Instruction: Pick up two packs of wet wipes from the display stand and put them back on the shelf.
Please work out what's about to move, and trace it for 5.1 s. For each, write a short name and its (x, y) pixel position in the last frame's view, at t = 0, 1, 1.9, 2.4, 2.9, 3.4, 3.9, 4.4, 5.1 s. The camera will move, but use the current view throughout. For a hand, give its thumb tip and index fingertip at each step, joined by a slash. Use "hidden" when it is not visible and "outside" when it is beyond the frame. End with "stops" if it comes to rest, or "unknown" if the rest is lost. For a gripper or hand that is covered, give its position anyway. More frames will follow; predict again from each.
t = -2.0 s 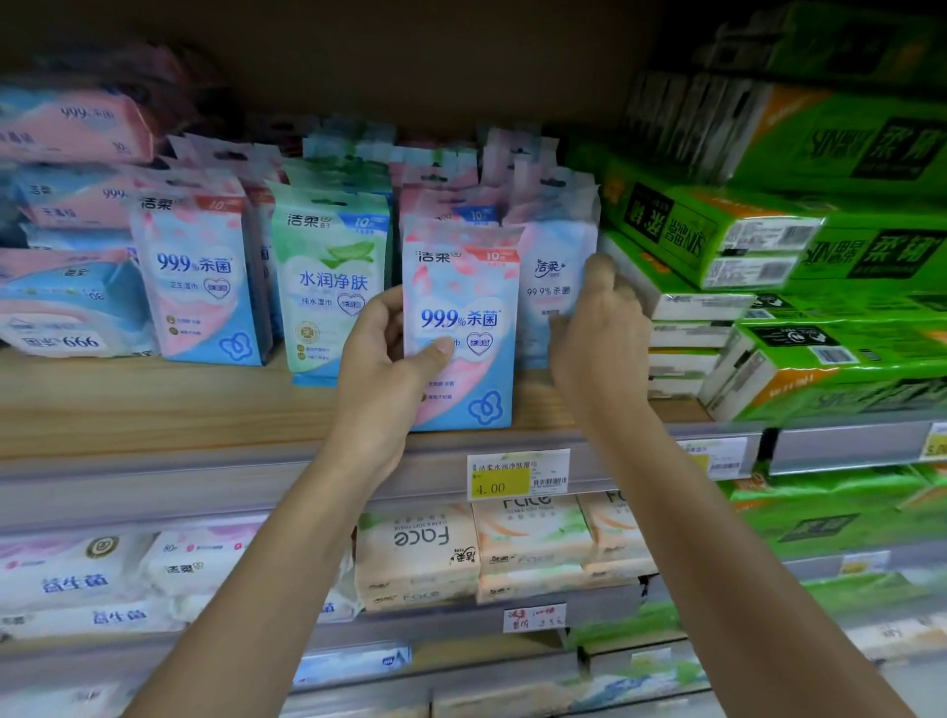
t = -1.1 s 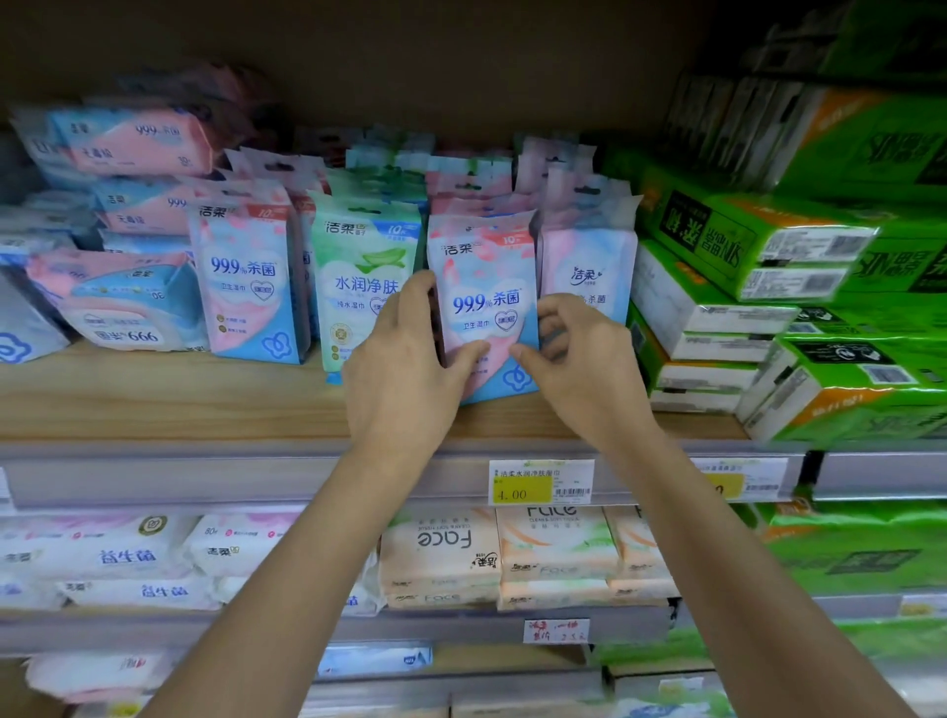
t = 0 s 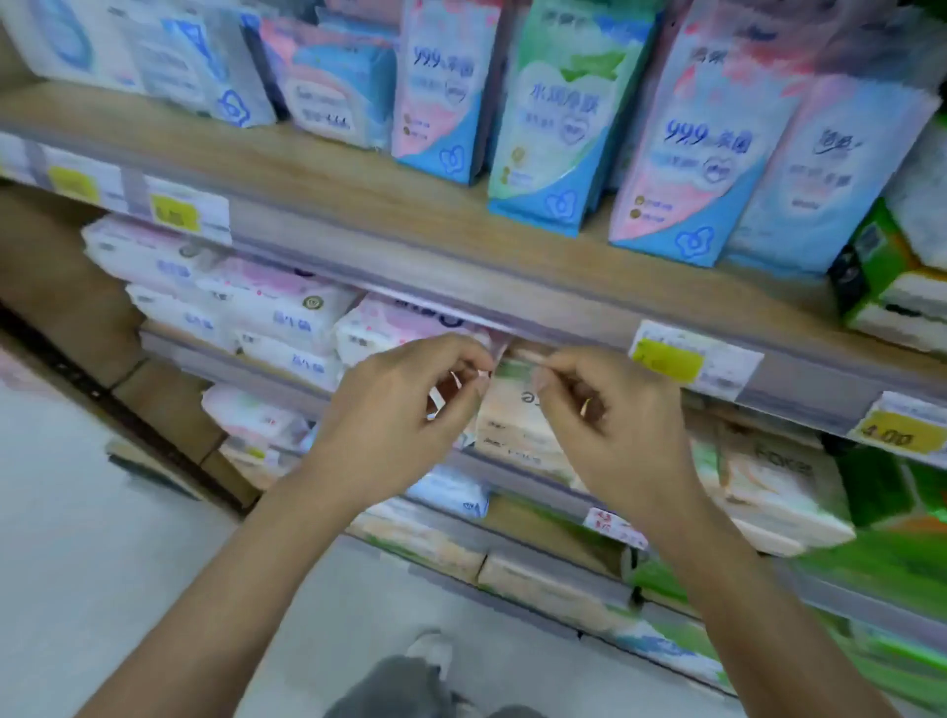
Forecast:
left hand: (483, 383)/(492, 371) outside unknown
right hand: (546, 372)/(540, 385) outside unknown

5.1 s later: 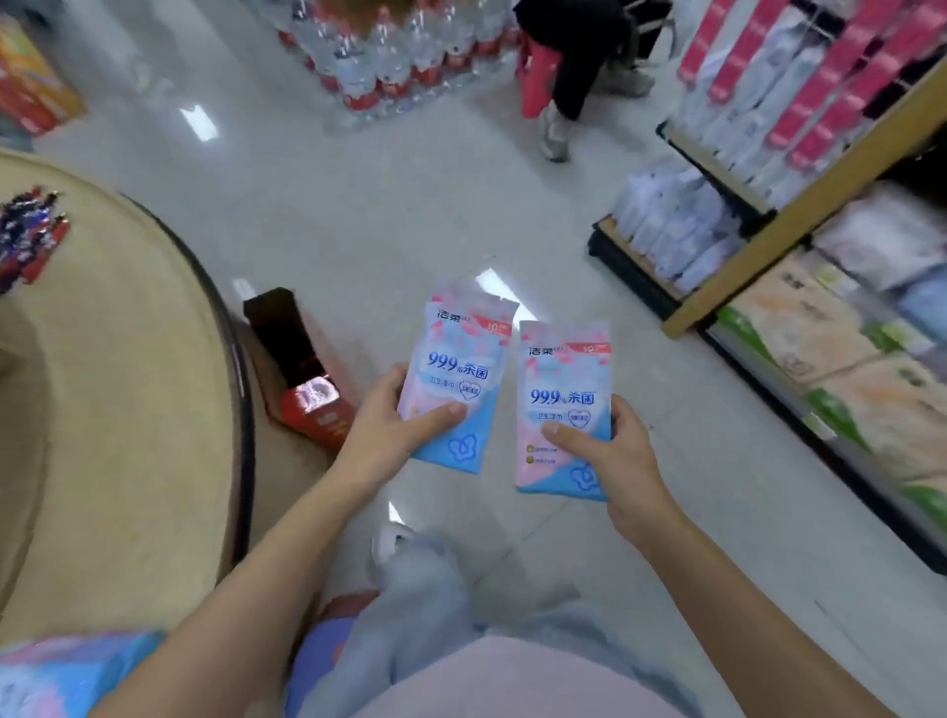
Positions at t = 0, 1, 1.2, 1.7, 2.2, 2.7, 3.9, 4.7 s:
pink and blue wet wipes pack: (459, 382) outside outside outside outside outside outside outside
pink and blue wet wipes pack: (564, 410) outside outside outside outside outside hidden hidden
left hand: (480, 410)/(461, 380) outside outside outside outside outside outside outside
right hand: (558, 437)/(582, 413) outside outside outside outside outside outside outside

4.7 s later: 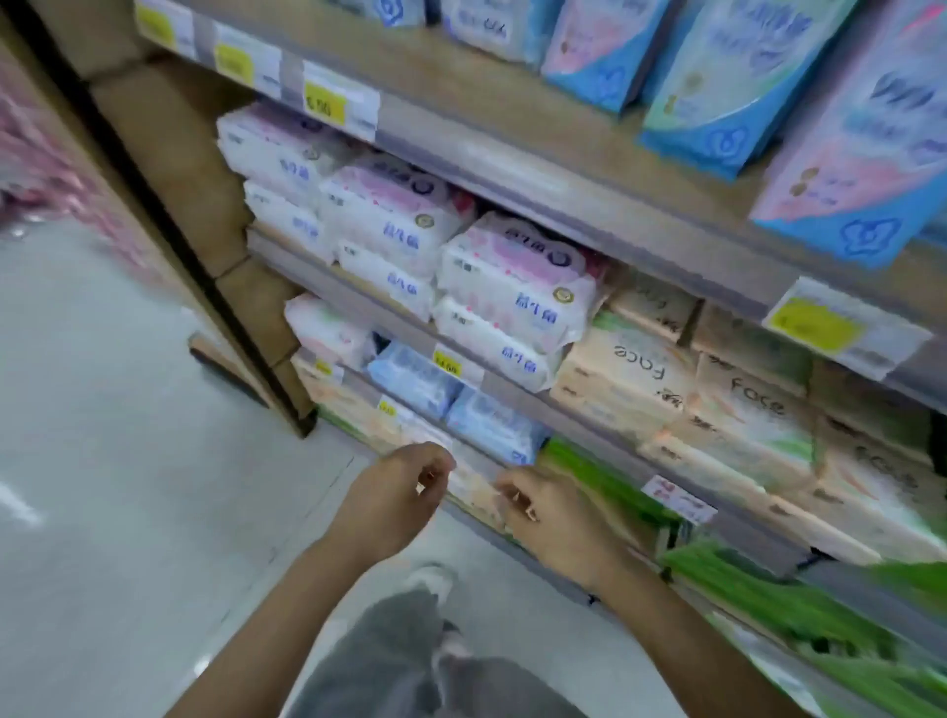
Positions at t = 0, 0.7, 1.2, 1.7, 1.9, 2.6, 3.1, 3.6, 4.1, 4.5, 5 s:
left hand: (442, 475)/(453, 471) outside outside outside outside unknown
right hand: (498, 492)/(494, 483) outside outside outside outside unknown

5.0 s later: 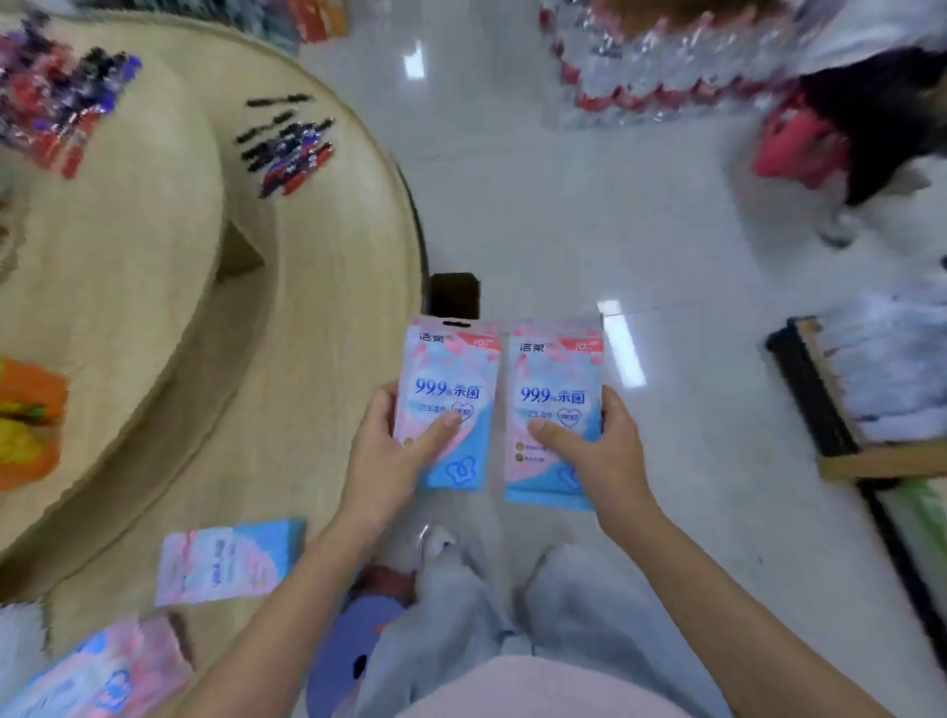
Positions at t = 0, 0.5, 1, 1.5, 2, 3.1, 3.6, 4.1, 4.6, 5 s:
pink and blue wet wipes pack: (448, 403) outside outside hidden hidden hidden hidden hidden hidden hidden
pink and blue wet wipes pack: (553, 413) outside outside hidden hidden hidden hidden hidden hidden hidden
left hand: (454, 419)/(431, 395) outside outside unknown
right hand: (530, 427)/(556, 398) outside outside unknown

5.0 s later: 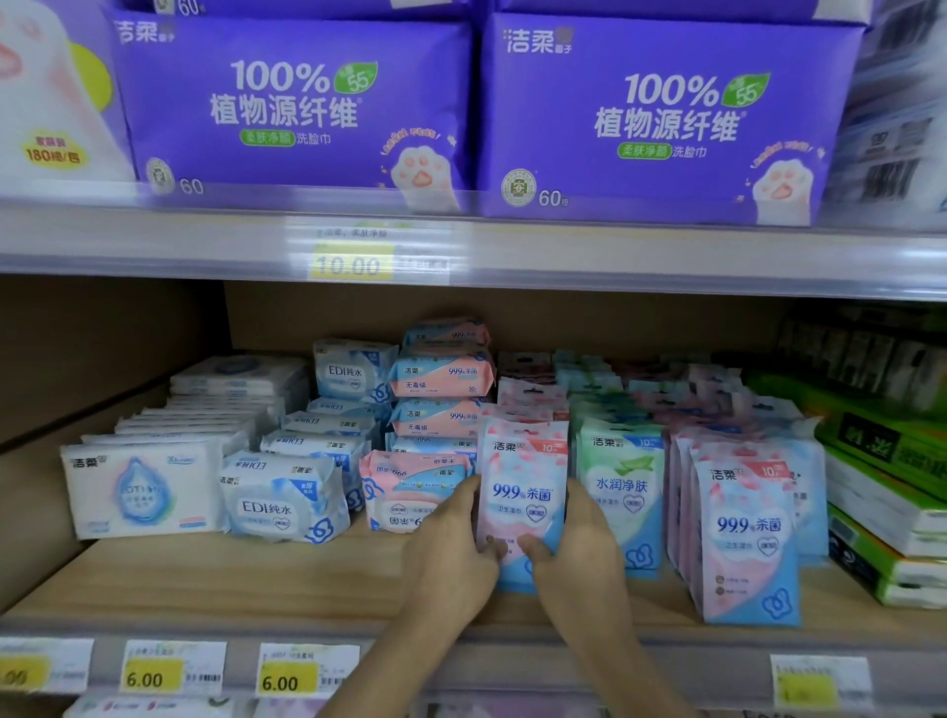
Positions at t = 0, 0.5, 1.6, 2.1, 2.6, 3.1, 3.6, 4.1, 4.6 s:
left hand: (502, 537)/(490, 474) (443, 595)/(449, 590) unknown
right hand: (526, 534)/(559, 477) (514, 613)/(508, 596) unknown

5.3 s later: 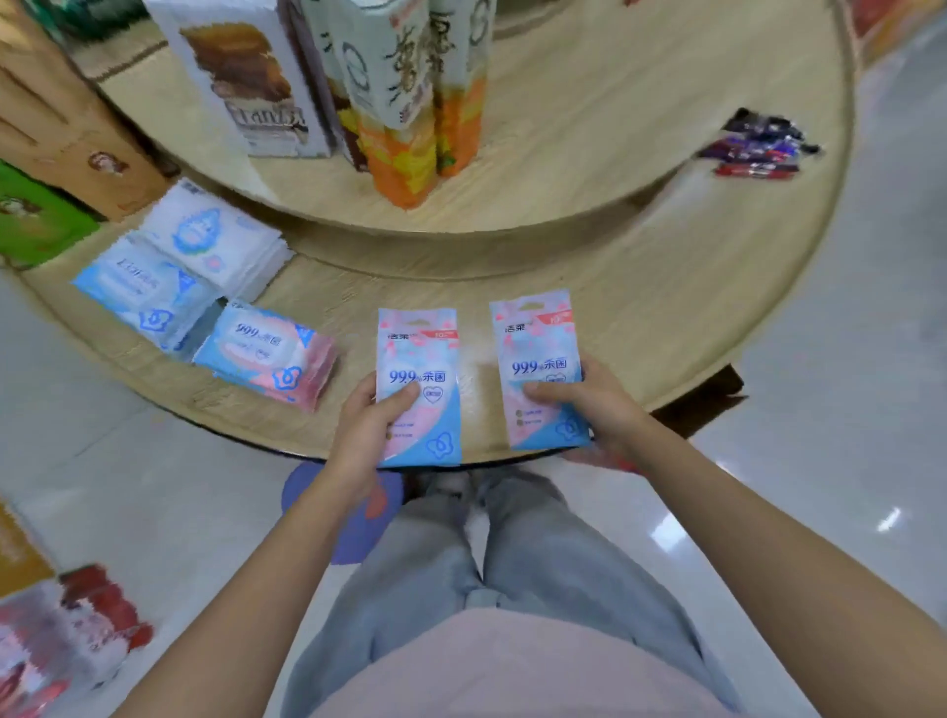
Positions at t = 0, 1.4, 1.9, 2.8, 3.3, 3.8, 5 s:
pink and blue wet wipes pack: (419, 388) outside hidden hidden hidden hidden hidden
pink and blue wet wipes pack: (539, 370) outside hidden hidden hidden hidden hidden
left hand: (424, 395)/(428, 379) outside unknown
right hand: (532, 407)/(534, 376) outside unknown

